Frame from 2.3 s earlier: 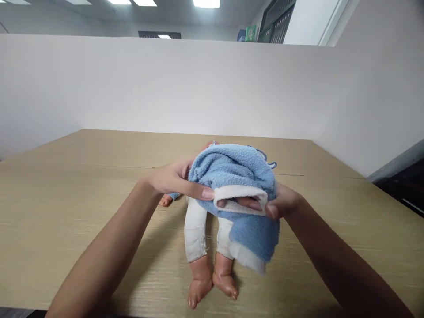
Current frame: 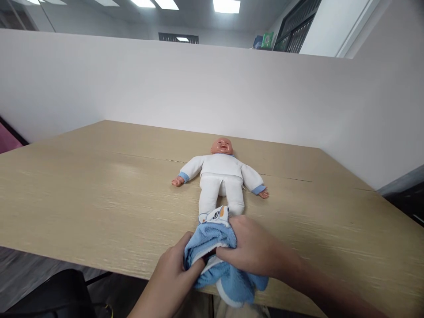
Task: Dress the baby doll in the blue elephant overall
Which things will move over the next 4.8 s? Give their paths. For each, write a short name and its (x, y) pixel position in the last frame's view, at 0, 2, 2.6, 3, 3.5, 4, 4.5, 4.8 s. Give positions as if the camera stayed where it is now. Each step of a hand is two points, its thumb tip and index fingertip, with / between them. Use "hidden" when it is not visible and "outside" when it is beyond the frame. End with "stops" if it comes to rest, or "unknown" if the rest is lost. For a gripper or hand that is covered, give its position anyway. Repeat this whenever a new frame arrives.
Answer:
blue elephant overall: (217, 250) (227, 220) (234, 223) (233, 221) (235, 219) (238, 217) (233, 212) (234, 210)
left hand: (204, 255)/(206, 253) (206, 220)/(205, 204) (237, 212)/(233, 203) (233, 214)/(246, 195) (232, 209)/(239, 206) (232, 213)/(236, 213) (221, 221)/(251, 210) (227, 214)/(242, 209)
right hand: (220, 246)/(224, 245) (236, 219)/(232, 193) (245, 208)/(246, 203) (257, 228)/(240, 218) (260, 233)/(236, 223) (255, 208)/(237, 211) (254, 205)/(246, 211) (267, 235)/(242, 216)

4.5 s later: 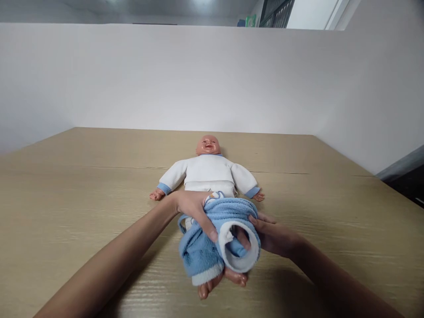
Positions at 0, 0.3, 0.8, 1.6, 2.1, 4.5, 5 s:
blue elephant overall: (222, 231) (223, 230) (224, 230) (235, 264) (228, 266) (209, 232) (203, 216)
left hand: (205, 250)/(243, 226) (213, 238)/(233, 225) (231, 238)/(243, 216) (231, 282)/(234, 248) (230, 272)/(230, 237) (183, 209)/(190, 204) (192, 179)/(192, 183)
right hand: (247, 219)/(238, 225) (265, 265)/(233, 234) (240, 219)/(233, 202) (237, 263)/(236, 245) (246, 281)/(247, 255) (237, 201)/(233, 209) (225, 180)/(225, 187)

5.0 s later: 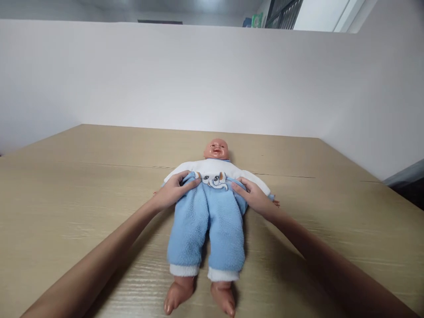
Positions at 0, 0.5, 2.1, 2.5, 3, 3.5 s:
blue elephant overall: (209, 216) (214, 224) (212, 223) (213, 221) (213, 217) (213, 214)
left hand: (199, 180)/(198, 183) (194, 187)/(202, 185) (191, 203)/(195, 193) (189, 196)/(190, 194) (192, 181)/(196, 180) (194, 182)/(196, 182)
right hand: (231, 182)/(231, 188) (238, 184)/(229, 184) (236, 200)/(232, 187) (241, 194)/(238, 191) (239, 184)/(239, 191) (244, 185)/(236, 183)

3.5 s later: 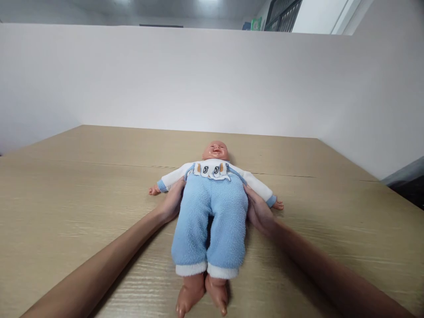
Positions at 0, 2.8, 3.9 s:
blue elephant overall: (211, 212) (215, 217) (217, 219)
baby doll: (214, 185) (216, 190) (221, 194)
left hand: (192, 181)/(194, 181) (186, 174)/(189, 179) (186, 179)/(187, 178)
right hand: (242, 183)/(234, 182) (244, 179)/(246, 187) (181, 173)/(177, 172)

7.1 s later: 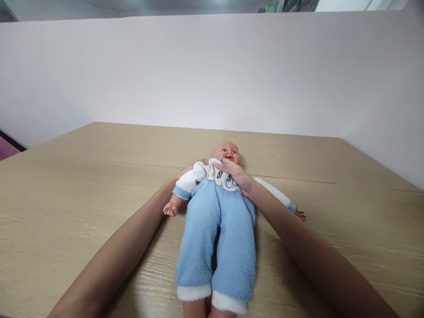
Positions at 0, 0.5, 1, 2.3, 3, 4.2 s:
right hand: (213, 164)/(213, 164) (215, 164)/(212, 162) (215, 165)/(215, 163) (220, 177)/(225, 174) (281, 215)/(282, 201) (255, 197)/(249, 191)

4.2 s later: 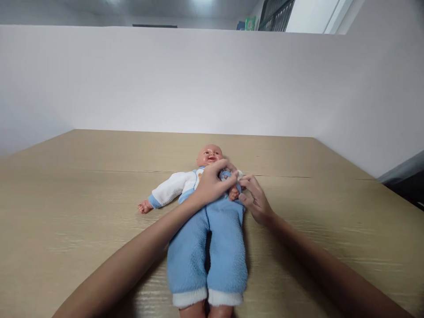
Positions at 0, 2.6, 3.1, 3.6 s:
left hand: (236, 173)/(235, 174) (232, 165)/(229, 161) (229, 167)/(230, 164) (233, 172)/(233, 168)

